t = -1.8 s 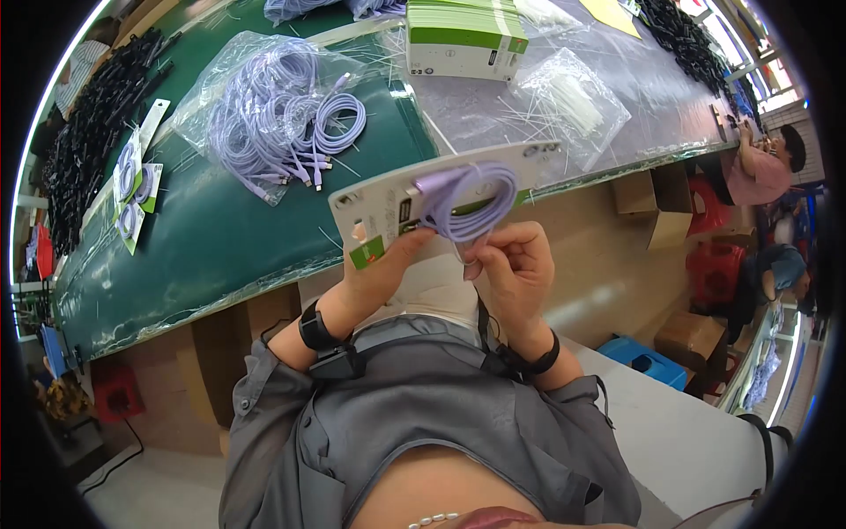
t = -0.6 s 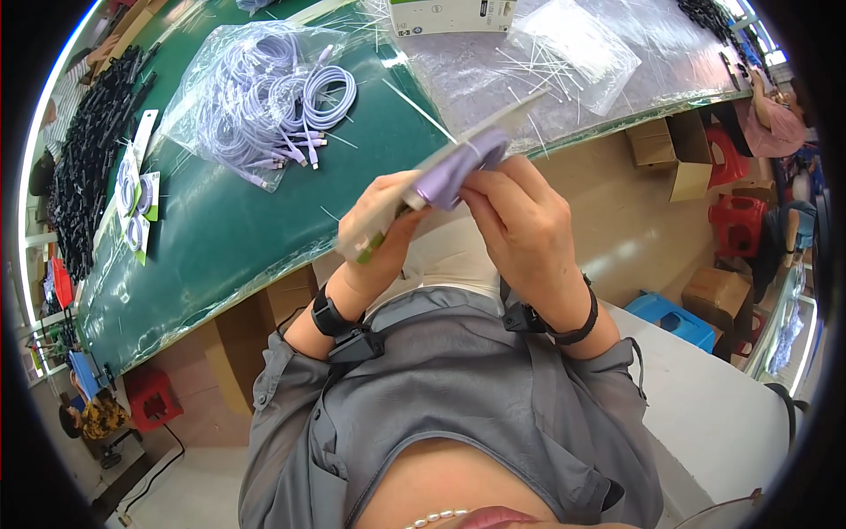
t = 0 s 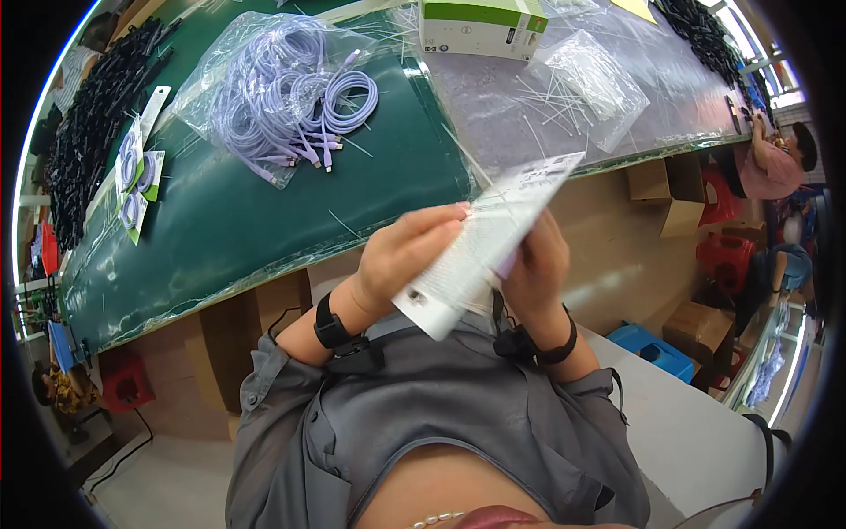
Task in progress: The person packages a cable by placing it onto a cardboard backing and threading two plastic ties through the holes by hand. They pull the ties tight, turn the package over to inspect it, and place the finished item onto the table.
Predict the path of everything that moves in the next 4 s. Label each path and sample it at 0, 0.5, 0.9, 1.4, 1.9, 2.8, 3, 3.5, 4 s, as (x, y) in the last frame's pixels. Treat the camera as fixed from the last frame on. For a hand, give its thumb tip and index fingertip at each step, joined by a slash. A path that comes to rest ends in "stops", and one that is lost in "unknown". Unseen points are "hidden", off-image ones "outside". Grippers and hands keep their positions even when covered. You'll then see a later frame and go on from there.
green and white cardboard backing card: (486, 241) (427, 159) (427, 169) (428, 181) (419, 175) (473, 240) (444, 233) (457, 196) (447, 176)
coiled purple USB cable: (508, 262) (448, 163) (456, 168) (460, 181) (447, 177) (480, 266) (477, 219) (469, 197) (464, 181)
white plastic zip tie: (492, 192) (454, 264) (467, 258) (471, 206) (471, 212) hidden hidden (462, 241) (459, 213)
left hand: (447, 252)/(453, 231) (412, 202)/(418, 172) (415, 204)/(417, 172) (420, 218)/(421, 185) (410, 215)/(396, 177) (439, 241)/(437, 212) (434, 234)/(431, 207) (423, 222)/(437, 197) (425, 204)/(432, 180)
right hand: (500, 230)/(504, 209) (505, 211)/(512, 191) (467, 249)/(466, 246) (477, 210)/(480, 192) (484, 217)/(484, 202) (479, 234)/(478, 218) (485, 230)/(493, 210) (465, 221)/(468, 190) (493, 197)/(518, 153)

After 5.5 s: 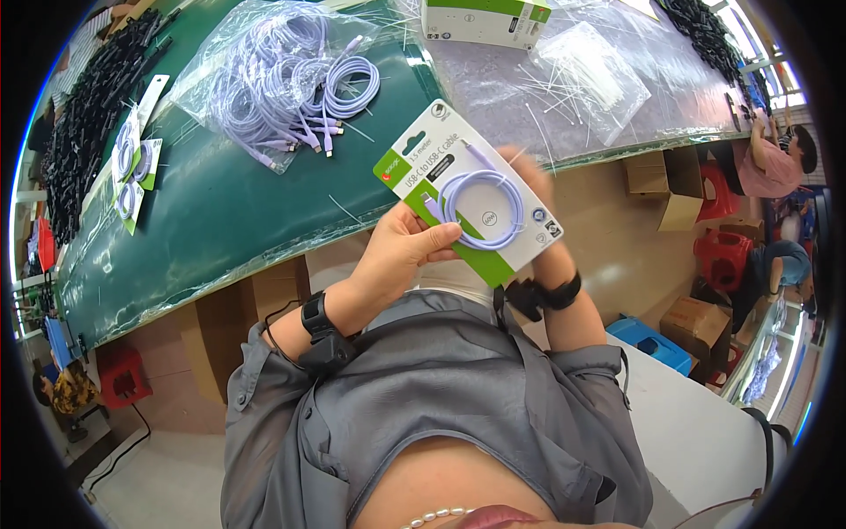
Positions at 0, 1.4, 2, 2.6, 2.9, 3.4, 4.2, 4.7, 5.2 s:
green and white cardboard backing card: (468, 193) (440, 164) (462, 192) (453, 188) (424, 142) (448, 151) (456, 153) (449, 137) (412, 135)
coiled purple USB cable: (481, 209) (447, 174) (464, 213) (459, 208) (440, 166) (449, 171) (451, 169) (439, 141) hidden
white plastic zip tie: hidden hidden hidden hidden hidden hidden hidden (551, 165) (428, 176)
left hand: (453, 222)/(456, 199) (423, 181)/(429, 167) (423, 211)/(443, 194) (423, 215)/(440, 193) (409, 170)/(411, 143) (433, 201)/(423, 167) (441, 185)/(444, 161) (427, 162)/(461, 163) (403, 166)/(433, 166)
right hand: (500, 172)/(493, 156) (530, 128)/(535, 108) (470, 189)/(443, 183) (467, 183)/(445, 176) (495, 162)/(490, 138) (437, 175)/(438, 150) (553, 177)/(539, 148) (564, 166)/(550, 152) (439, 182)/(437, 173)

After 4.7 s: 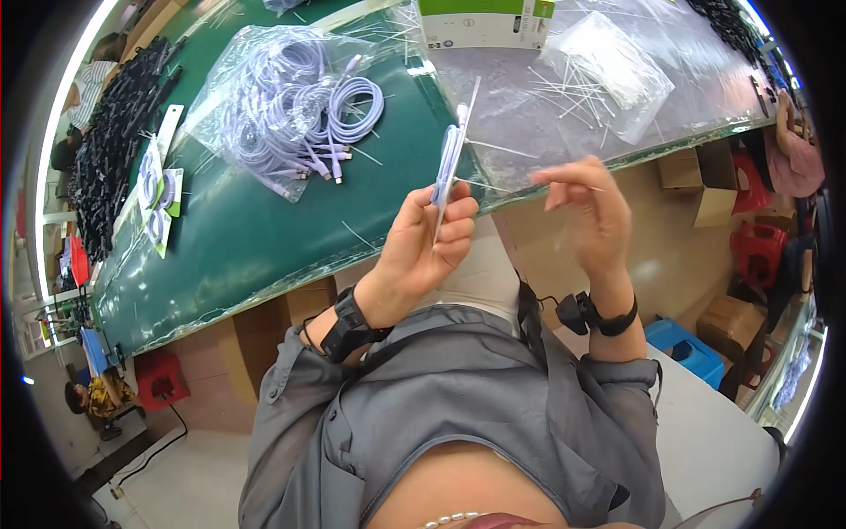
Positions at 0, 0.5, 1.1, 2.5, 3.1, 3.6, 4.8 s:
green and white cardboard backing card: (456, 159) (417, 160) (426, 161) (449, 158) (421, 164) (427, 165) (422, 155)
white plastic zip tie: (562, 188) (431, 206) (433, 200) hidden (419, 225) (428, 219) (475, 152)
left hand: (435, 187)/(469, 186) (411, 192)/(439, 193) (414, 195)/(425, 214) (416, 185)/(445, 163) (402, 194)/(424, 196) (402, 197)/(424, 194) (423, 209)/(421, 168)
right hand: (577, 187)/(560, 174) (444, 212)/(440, 204) (446, 217)/(449, 213) (488, 212)/(498, 194) (448, 223)/(447, 210) (441, 219)/(434, 209) (470, 244)/(455, 234)

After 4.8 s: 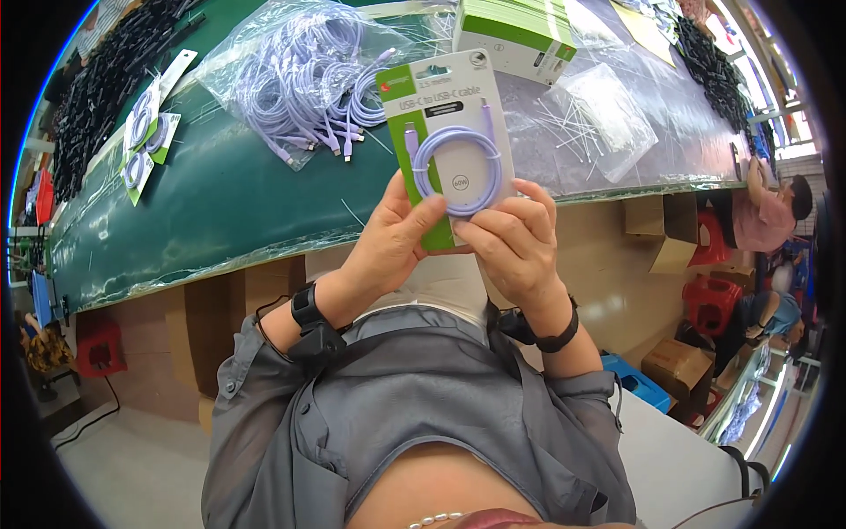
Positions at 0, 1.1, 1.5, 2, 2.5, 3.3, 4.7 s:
green and white cardboard backing card: (447, 148) (530, 256) (536, 313) (526, 326) (526, 337) (426, 115) (537, 284)
coiled purple USB cable: (457, 171) hidden hidden hidden hidden (441, 141) hidden
white plastic zip tie: (493, 156) (553, 196) (568, 208) (548, 231) (548, 240) (469, 220) hidden
left hand: (438, 196)/(439, 161) (465, 224)/(480, 194) (469, 257)/(499, 244) (476, 273)/(495, 249) (473, 275)/(491, 261) (439, 175)/(429, 140) (466, 251)/(485, 240)
right hand: (473, 237)/(466, 223) (520, 242)/(492, 187) (519, 251)/(495, 235) (513, 237)/(487, 223) (509, 228)/(486, 212) (490, 237)/(499, 225) (510, 293)/(496, 241)

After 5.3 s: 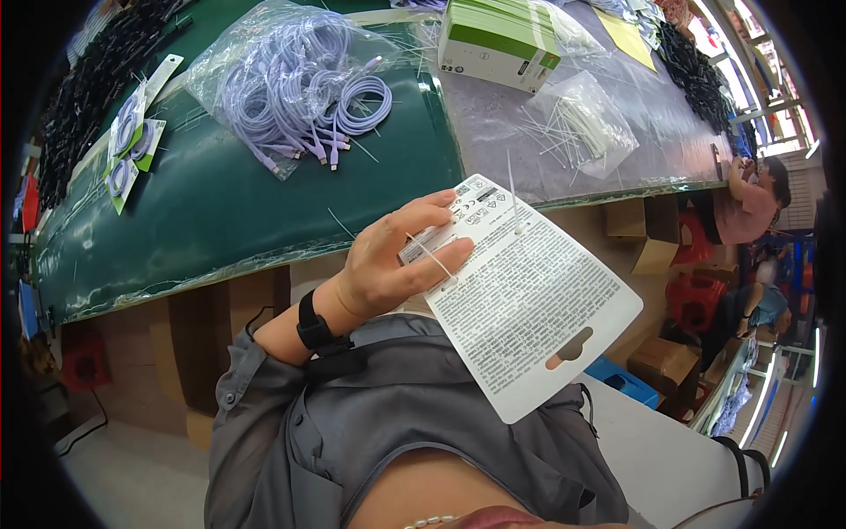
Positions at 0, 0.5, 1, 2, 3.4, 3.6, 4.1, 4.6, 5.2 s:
green and white cardboard backing card: (522, 294) (523, 299) (523, 296) (520, 305) (440, 151) (429, 152) (404, 161) (397, 157) (400, 177)
coiled purple USB cable: hidden hidden hidden hidden (442, 174) (432, 175) (407, 180) (396, 175) (394, 193)
white plastic zip tie: (513, 198) (513, 200) (512, 204) (520, 223) (479, 163) (464, 159) (440, 165) (428, 170) (424, 194)
left hand: (452, 258)/(470, 246) (445, 252)/(463, 249) (452, 261)/(469, 250) (457, 269)/(473, 263) (427, 210)/(434, 170) (418, 203)/(424, 170) (393, 206)/(399, 175) (383, 194)/(385, 165) (371, 181)/(385, 171)
right hand: (481, 312)/(492, 268) (476, 302)/(480, 261) (472, 304)/(475, 263) (497, 281)/(497, 249) (465, 209)/(475, 184) (447, 223)/(445, 202) (421, 214)/(414, 199) (452, 132)/(441, 117) (428, 162)/(428, 168)

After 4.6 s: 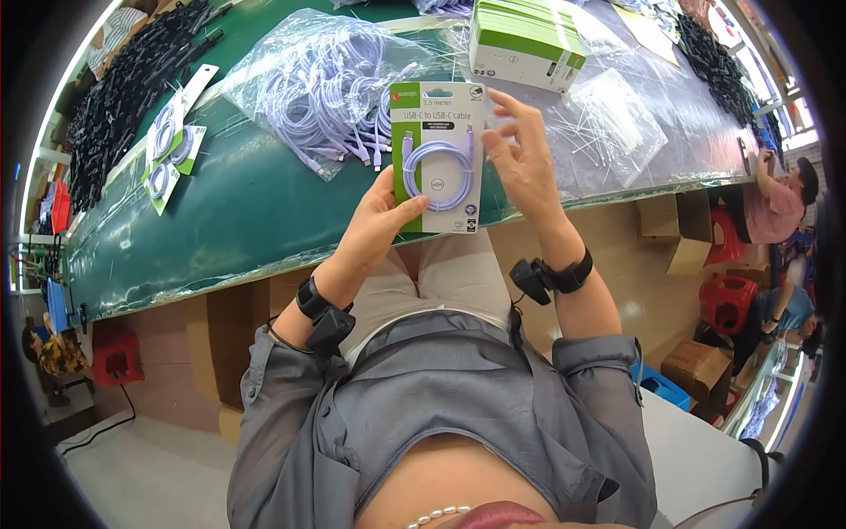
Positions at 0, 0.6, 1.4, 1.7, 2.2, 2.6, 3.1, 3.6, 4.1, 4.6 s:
green and white cardboard backing card: (438, 159) (442, 178) (436, 165) (442, 170) (450, 190) (409, 159) (228, 116) (210, 117) (259, 114) (290, 119)
coiled purple USB cable: (438, 176) (436, 193) (437, 180) (442, 192) (450, 212) (413, 170) (240, 125) (222, 125) (283, 134) (302, 133)
white plastic zip tie: (468, 171) (464, 193) hidden hidden hidden (439, 152) hidden hidden hidden (323, 109)
left hand: (426, 194)/(427, 167) (414, 182)/(426, 173) (410, 177)/(423, 169) (420, 188)/(422, 179) (436, 204)/(430, 194) (397, 172)/(406, 163) (239, 147)/(231, 129) (217, 148)/(207, 135) (281, 155)/(261, 146) (288, 149)/(282, 139)
right hand: (489, 134)/(478, 120) (468, 163)/(468, 169) (447, 164)/(458, 144) (442, 165)/(462, 133) (446, 194)/(449, 177) (478, 141)/(487, 110) (458, 171)/(453, 146) (316, 126)/(312, 115) (308, 114)/(307, 83) (330, 91)/(334, 71)

